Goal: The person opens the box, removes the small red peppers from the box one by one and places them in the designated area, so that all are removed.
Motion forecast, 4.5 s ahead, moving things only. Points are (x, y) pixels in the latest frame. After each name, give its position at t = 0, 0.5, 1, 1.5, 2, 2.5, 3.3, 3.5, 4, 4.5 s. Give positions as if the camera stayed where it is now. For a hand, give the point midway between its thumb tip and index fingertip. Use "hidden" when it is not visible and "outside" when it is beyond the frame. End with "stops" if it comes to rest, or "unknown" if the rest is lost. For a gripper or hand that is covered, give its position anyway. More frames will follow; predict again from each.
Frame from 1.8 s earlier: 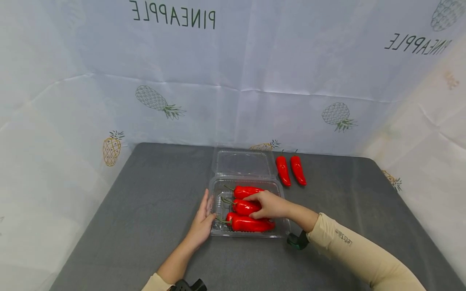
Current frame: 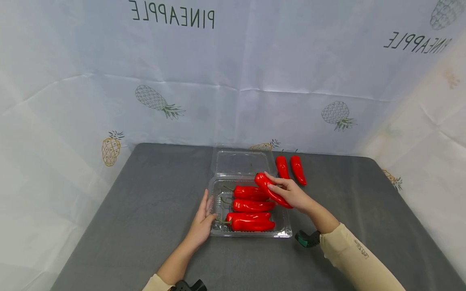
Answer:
red pepper: (271, 190) (282, 184) (297, 184) (310, 176) (319, 169) (316, 163) (312, 166) stops
right hand: (267, 181) (281, 178) (297, 176) (310, 171) (318, 163) (318, 158) (317, 163) (316, 164) (317, 165) (320, 161)

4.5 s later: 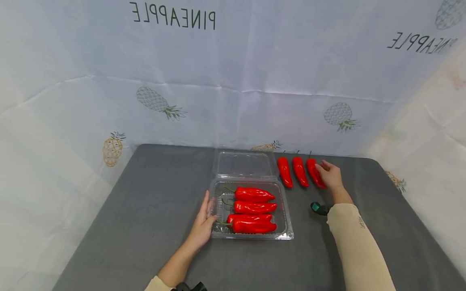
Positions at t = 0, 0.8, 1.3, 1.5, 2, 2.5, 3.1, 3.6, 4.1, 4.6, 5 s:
right hand: (323, 163) (317, 155) (298, 165) (290, 168) (271, 181) (254, 196) (244, 222) (244, 224) (246, 228) (245, 227) (247, 223)

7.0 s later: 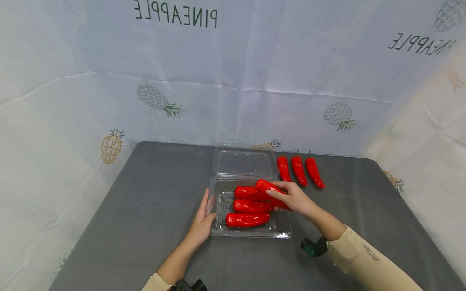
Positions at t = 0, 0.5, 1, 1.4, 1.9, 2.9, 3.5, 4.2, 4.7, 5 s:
red pepper: (273, 194) (288, 181) (307, 174) (328, 169) (336, 166) (328, 170) stops
right hand: (268, 191) (288, 180) (310, 174) (330, 168) (340, 165) (335, 167) (337, 165) (323, 160) (299, 168) (287, 172)

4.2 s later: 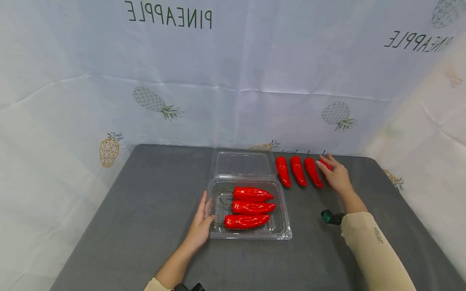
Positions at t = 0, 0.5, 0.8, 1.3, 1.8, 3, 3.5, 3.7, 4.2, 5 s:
red pepper: (246, 222) (246, 222) (246, 222) (246, 222) (246, 222) (244, 227) (244, 226) (245, 222) (255, 205) (282, 201)
right hand: (322, 160) (298, 168) (286, 173) (257, 191) (242, 222) (239, 232) (235, 229) (234, 222) (252, 202) (283, 194)

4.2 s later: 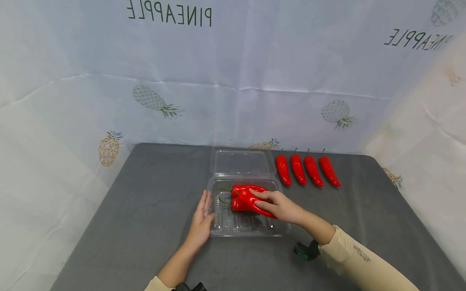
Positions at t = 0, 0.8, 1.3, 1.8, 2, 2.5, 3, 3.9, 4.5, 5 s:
red pepper: (256, 203) (282, 199) (291, 203) (298, 209) (297, 213) (295, 215) (294, 217) (295, 226) stops
right hand: (252, 200) (283, 192) (293, 194) (301, 200) (301, 205) (297, 211) (299, 211) (300, 187) (259, 190) (245, 202)

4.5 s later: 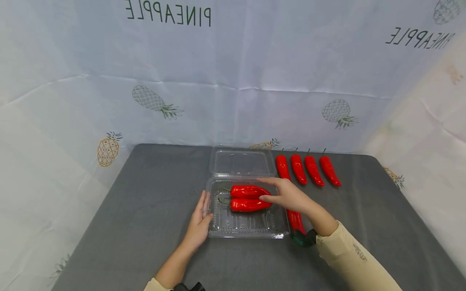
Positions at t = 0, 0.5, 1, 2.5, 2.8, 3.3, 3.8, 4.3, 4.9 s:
red pepper: (250, 205) (250, 205) (249, 207) (248, 205) (255, 203) (265, 207) (281, 212) (295, 214) (307, 211)
right hand: (259, 190) (246, 202) (243, 207) (240, 204) (249, 201) (261, 203) (279, 205) (295, 206) (309, 201)

